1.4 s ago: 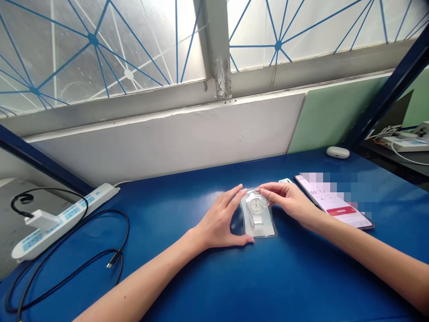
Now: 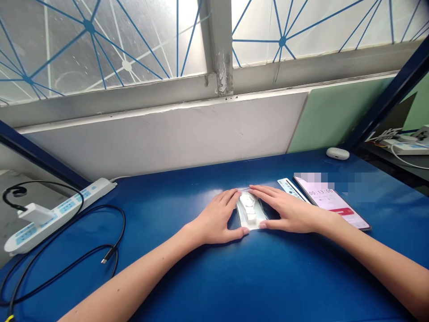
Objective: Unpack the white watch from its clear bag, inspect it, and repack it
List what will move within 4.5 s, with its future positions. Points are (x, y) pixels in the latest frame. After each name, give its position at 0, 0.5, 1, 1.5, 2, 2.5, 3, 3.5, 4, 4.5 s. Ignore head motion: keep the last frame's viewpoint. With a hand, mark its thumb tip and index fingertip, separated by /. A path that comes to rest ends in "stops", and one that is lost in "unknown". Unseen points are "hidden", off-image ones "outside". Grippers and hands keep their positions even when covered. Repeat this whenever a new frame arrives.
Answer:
clear plastic bag with insert and round tag: (251, 210) (250, 210) (250, 210) (249, 209) (248, 209) (248, 209) (249, 209) (245, 201) stops
left hand: (249, 234)/(245, 193) (246, 233)/(242, 192) (244, 233)/(244, 194) (244, 232)/(242, 193) (248, 235)/(236, 188) (248, 234)/(238, 190) (248, 234)/(238, 191) (230, 204)/(232, 194) (226, 200)/(228, 194) (240, 216)/(231, 192)

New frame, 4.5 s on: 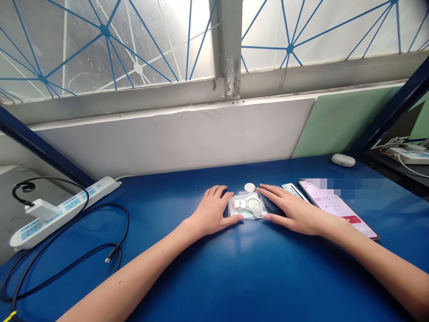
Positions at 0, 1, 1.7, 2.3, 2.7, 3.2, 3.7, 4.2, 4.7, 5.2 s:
left hand: (244, 220)/(235, 195) (243, 222)/(235, 195) (242, 221)/(235, 194) (243, 221)/(236, 194) (239, 221)/(236, 194) (238, 215)/(236, 196) (242, 226)/(236, 179) (238, 222)/(242, 195) stops
right hand: (267, 218)/(257, 189) (266, 218)/(257, 191) (266, 217)/(257, 189) (266, 215)/(258, 189) (266, 214)/(258, 188) (266, 206)/(255, 203) (265, 193)/(261, 193) (264, 205)/(253, 195) (267, 217)/(258, 192) (266, 218)/(258, 191)

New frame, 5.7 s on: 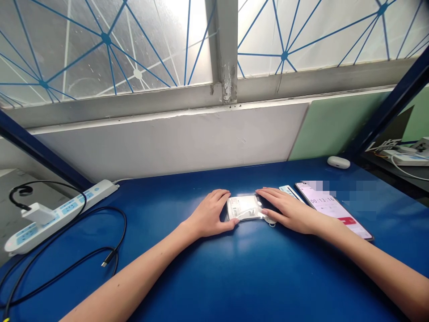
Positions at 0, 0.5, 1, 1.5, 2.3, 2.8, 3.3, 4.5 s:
left hand: (237, 223)/(233, 197) (235, 222)/(232, 198) (234, 221)/(234, 199) (231, 219)/(231, 197) (238, 222)/(233, 200) (238, 222)/(237, 197) (238, 220)/(237, 198) (230, 215)/(236, 193)
right hand: (263, 212)/(255, 193) (261, 212)/(254, 195) (261, 213)/(254, 196) (248, 211)/(242, 196) (254, 215)/(246, 195) (256, 207)/(247, 194) (260, 207)/(245, 189) (259, 206)/(252, 207)

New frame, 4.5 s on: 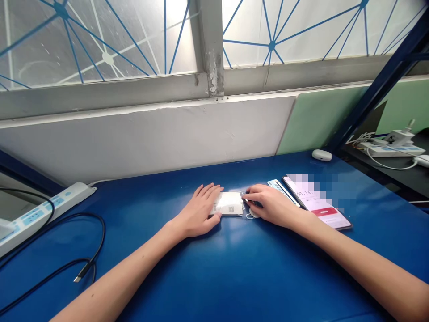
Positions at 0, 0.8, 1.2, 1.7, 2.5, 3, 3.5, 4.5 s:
white wristwatch: hidden hidden hidden hidden hidden (248, 200) (247, 195) (258, 166)
right hand: (248, 203)/(241, 203) (242, 207)/(238, 202) (243, 207)/(239, 206) (248, 203)/(241, 200) (247, 209)/(239, 197) (251, 208)/(245, 198) (251, 199)/(246, 194) (269, 168)/(264, 165)

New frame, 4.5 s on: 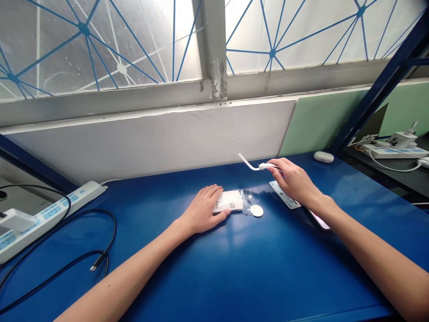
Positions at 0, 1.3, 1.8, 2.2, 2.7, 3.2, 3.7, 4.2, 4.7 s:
white wristwatch: (260, 166) (250, 186) (253, 190) (244, 178) (235, 183) (233, 188) (231, 189) (230, 185) (229, 184)
clear plastic bag with insert and round tag: (233, 201) (229, 202) (241, 197) stops
left hand: (229, 211)/(226, 191) (228, 204)/(222, 180) (235, 205)/(243, 204) (241, 205)/(249, 206) (245, 193)/(255, 210) (238, 193)/(253, 211) (237, 193)/(249, 200) (234, 191)/(247, 198) (232, 191)/(243, 197)
right hand: (271, 169)/(266, 165) (255, 188)/(249, 182) (252, 194)/(251, 192) (236, 170)/(239, 182) (235, 162)/(221, 164) (223, 166)/(214, 177) (223, 169)/(213, 174) (229, 161)/(215, 171) (232, 158)/(216, 169)

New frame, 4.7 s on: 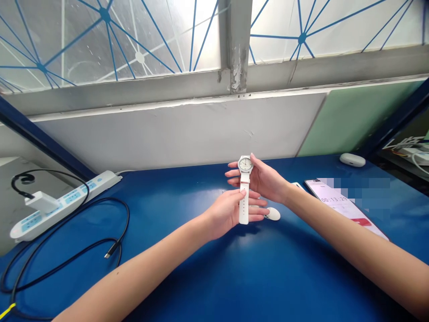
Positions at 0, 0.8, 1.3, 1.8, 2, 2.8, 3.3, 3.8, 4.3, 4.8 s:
white wristwatch: (245, 182) (247, 179) (249, 176) (251, 177) (250, 178) (250, 183) (251, 184) (261, 166) (246, 171) (243, 177)
left hand: (248, 190)/(260, 197) (250, 188)/(264, 197) (252, 186)/(258, 190) (258, 187)/(265, 196) (259, 188)/(266, 199) (258, 193)/(268, 200) (261, 196)/(269, 203) (244, 180)/(272, 200) (240, 177)/(256, 181) (253, 185)/(259, 191)
right hand: (249, 154)/(231, 165) (253, 149)/(232, 158) (253, 151)/(237, 155) (250, 149)/(244, 157) (244, 157)/(235, 161) (244, 167)/(233, 164) (244, 165)/(232, 163) (266, 144)/(253, 142) (245, 158)/(242, 160) (240, 165)/(236, 171)

